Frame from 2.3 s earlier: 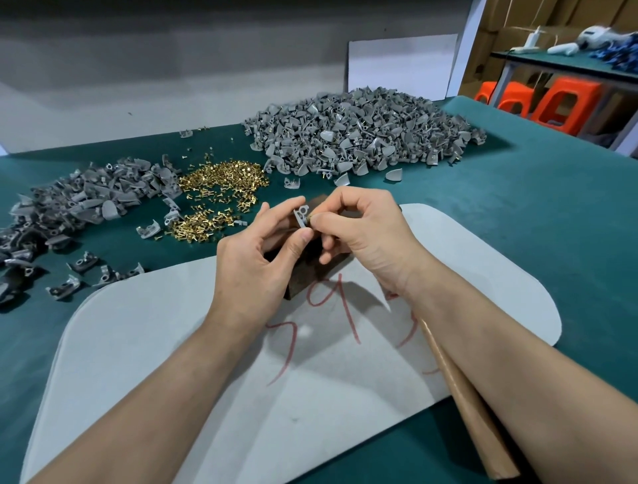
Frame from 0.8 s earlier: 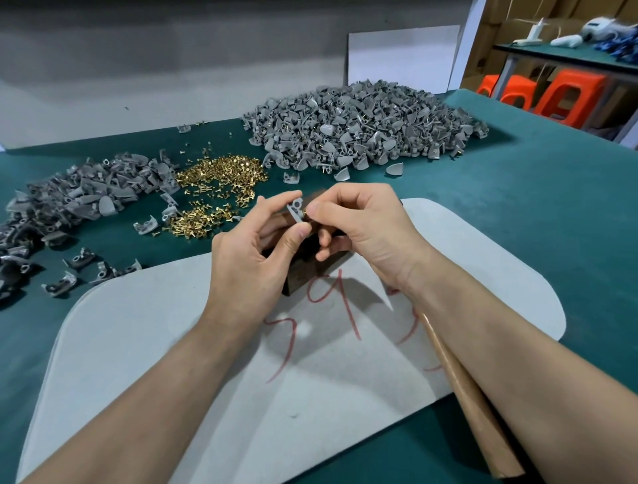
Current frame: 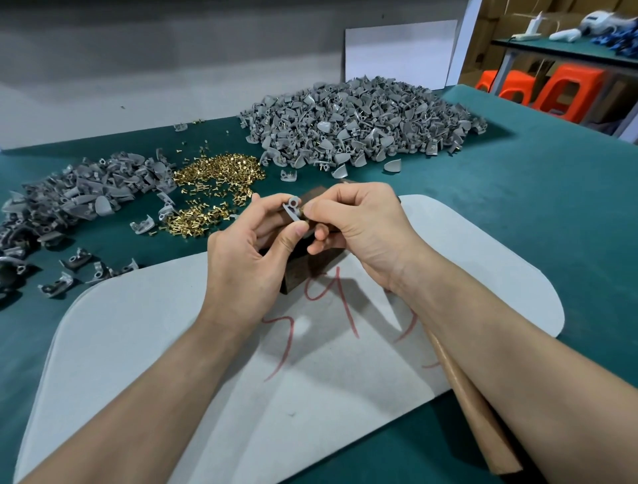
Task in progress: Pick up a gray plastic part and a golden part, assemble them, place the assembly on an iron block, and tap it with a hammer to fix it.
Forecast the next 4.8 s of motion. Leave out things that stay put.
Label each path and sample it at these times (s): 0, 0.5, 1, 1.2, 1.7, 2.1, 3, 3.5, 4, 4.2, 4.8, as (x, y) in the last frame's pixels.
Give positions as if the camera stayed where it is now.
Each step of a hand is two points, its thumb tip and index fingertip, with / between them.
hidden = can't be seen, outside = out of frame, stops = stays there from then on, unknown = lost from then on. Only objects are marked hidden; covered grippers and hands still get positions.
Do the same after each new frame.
left hand: (303, 225)/(298, 197) (302, 227)/(299, 200) (300, 227)/(302, 201) (298, 225)/(301, 199) (297, 216)/(299, 192) (298, 216)/(298, 189) (299, 212)/(293, 192) (302, 217)/(298, 192) stops
right hand: (300, 213)/(306, 220) (302, 214)/(305, 220) (299, 216)/(306, 222) (298, 211)/(301, 219) (306, 199)/(299, 211) (304, 198)/(303, 209) (300, 203)/(300, 210) (302, 207)/(301, 213) (300, 208)/(305, 213) stops

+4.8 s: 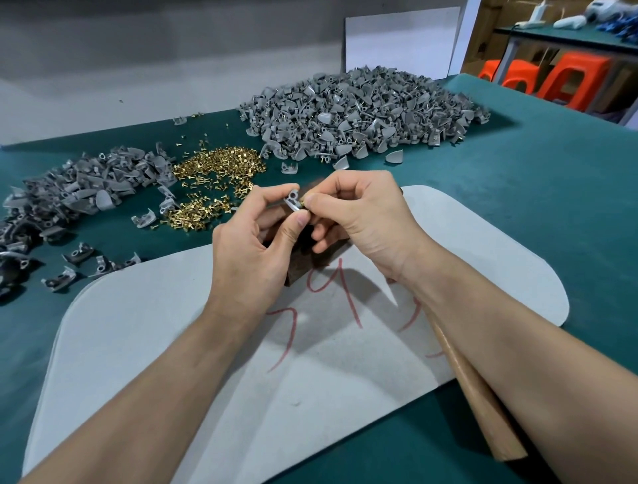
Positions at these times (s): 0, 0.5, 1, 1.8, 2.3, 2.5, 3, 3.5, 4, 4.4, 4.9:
wooden-handled hammer: (444, 339) hidden hidden (476, 270) hidden (527, 307) hidden (526, 324) (478, 284) (458, 277) (420, 295)
gray plastic part: (292, 202) (293, 199) (300, 211) (303, 217) (303, 217) (304, 217) (303, 217) (292, 218) (302, 217) stops
small golden pin: (301, 202) (305, 199) (303, 209) (303, 212) (303, 212) (303, 212) (301, 211) (301, 201) (300, 191) (300, 191) (288, 195)
left hand: (305, 211)/(300, 186) (307, 209)/(301, 184) (300, 212)/(296, 205) (293, 220)/(296, 217) stops
right hand: (302, 203)/(307, 210) (317, 182)/(306, 198) (318, 193)/(310, 193) (350, 164)/(357, 184) (340, 128)/(350, 148) (339, 149)/(349, 176) (329, 124)/(353, 167) (317, 184)/(337, 211) (348, 161)/(361, 175) (382, 193)/(395, 201) (292, 187)/(286, 187)

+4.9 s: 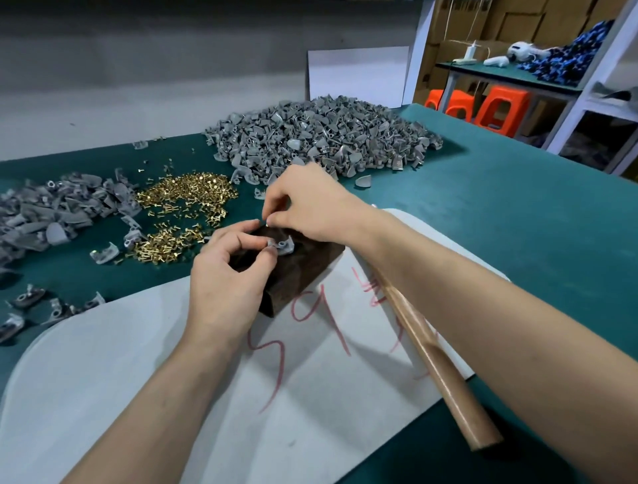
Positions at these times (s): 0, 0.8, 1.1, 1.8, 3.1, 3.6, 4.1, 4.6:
small golden pin: (267, 224) (281, 222) (281, 221) (281, 235) (285, 240) stops
left hand: (271, 246)/(276, 246) (281, 251)/(284, 246) (285, 250)/(287, 244) (268, 236)/(264, 228) (287, 254)/(282, 223) stops
right hand: (270, 215)/(263, 215) (289, 219)/(274, 218) (289, 220)/(276, 217) (282, 234)/(281, 233) (286, 238)/(282, 236) stops

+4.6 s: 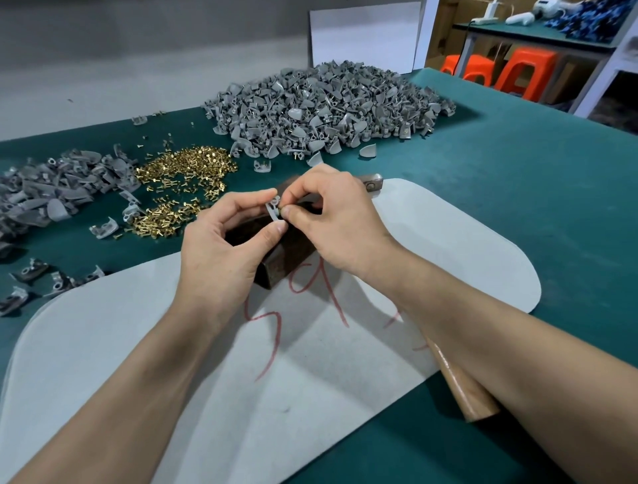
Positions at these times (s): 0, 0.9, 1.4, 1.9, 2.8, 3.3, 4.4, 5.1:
wooden-handled hammer: (435, 349) (435, 349) (435, 349) (435, 349) (435, 349) (435, 349) (405, 287) (414, 251)
gray plastic part: (273, 208) (274, 208) (277, 209) (277, 210) (276, 210) (277, 210) (271, 210) (258, 219)
small golden pin: (279, 210) (282, 209) (284, 211) hidden hidden hidden (280, 211) (262, 212)
left hand: (283, 225)/(278, 192) (285, 223)/(278, 193) (288, 224)/(283, 191) (287, 228)/(284, 191) (287, 228)/(281, 196) (287, 229)/(284, 195) (282, 224)/(273, 197) (275, 225)/(246, 207)
right hand: (283, 207)/(277, 207) (276, 208)/(274, 208) (285, 212)/(283, 214) (285, 212)/(282, 215) (283, 213)/(283, 215) (283, 213)/(283, 217) (347, 159)/(341, 166) (361, 162)/(374, 184)

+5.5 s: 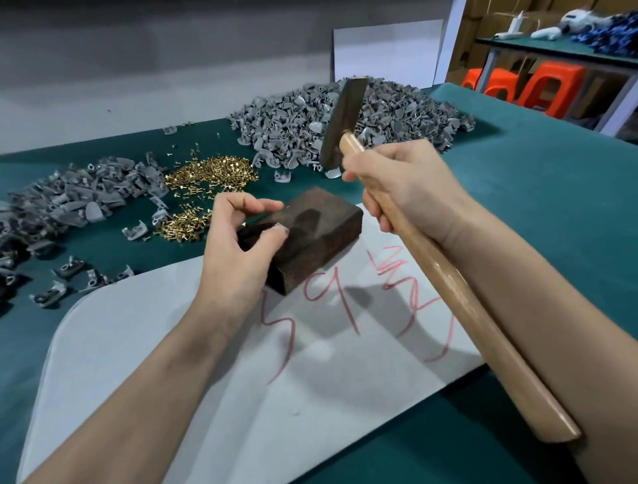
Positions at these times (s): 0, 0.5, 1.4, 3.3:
wooden-handled hammer: (434, 264) (443, 303) (436, 300) (441, 290)
left hand: (283, 233)/(264, 214) (275, 228)/(273, 223) (275, 226)/(275, 222) (279, 224)/(279, 225)
right hand: (340, 156)/(345, 185) (321, 183)/(334, 215) (301, 175)/(321, 193) (299, 178)/(321, 192)

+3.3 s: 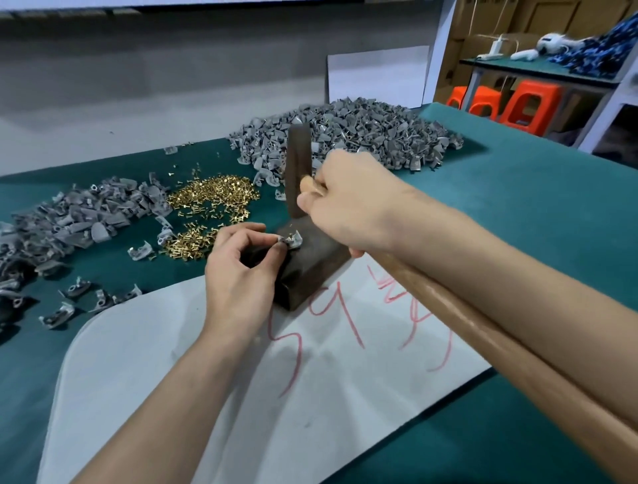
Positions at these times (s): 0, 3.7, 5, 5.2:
wooden-handled hammer: (439, 302) (421, 335) stops
gray plastic part: (141, 251) hidden (297, 230) (297, 230)

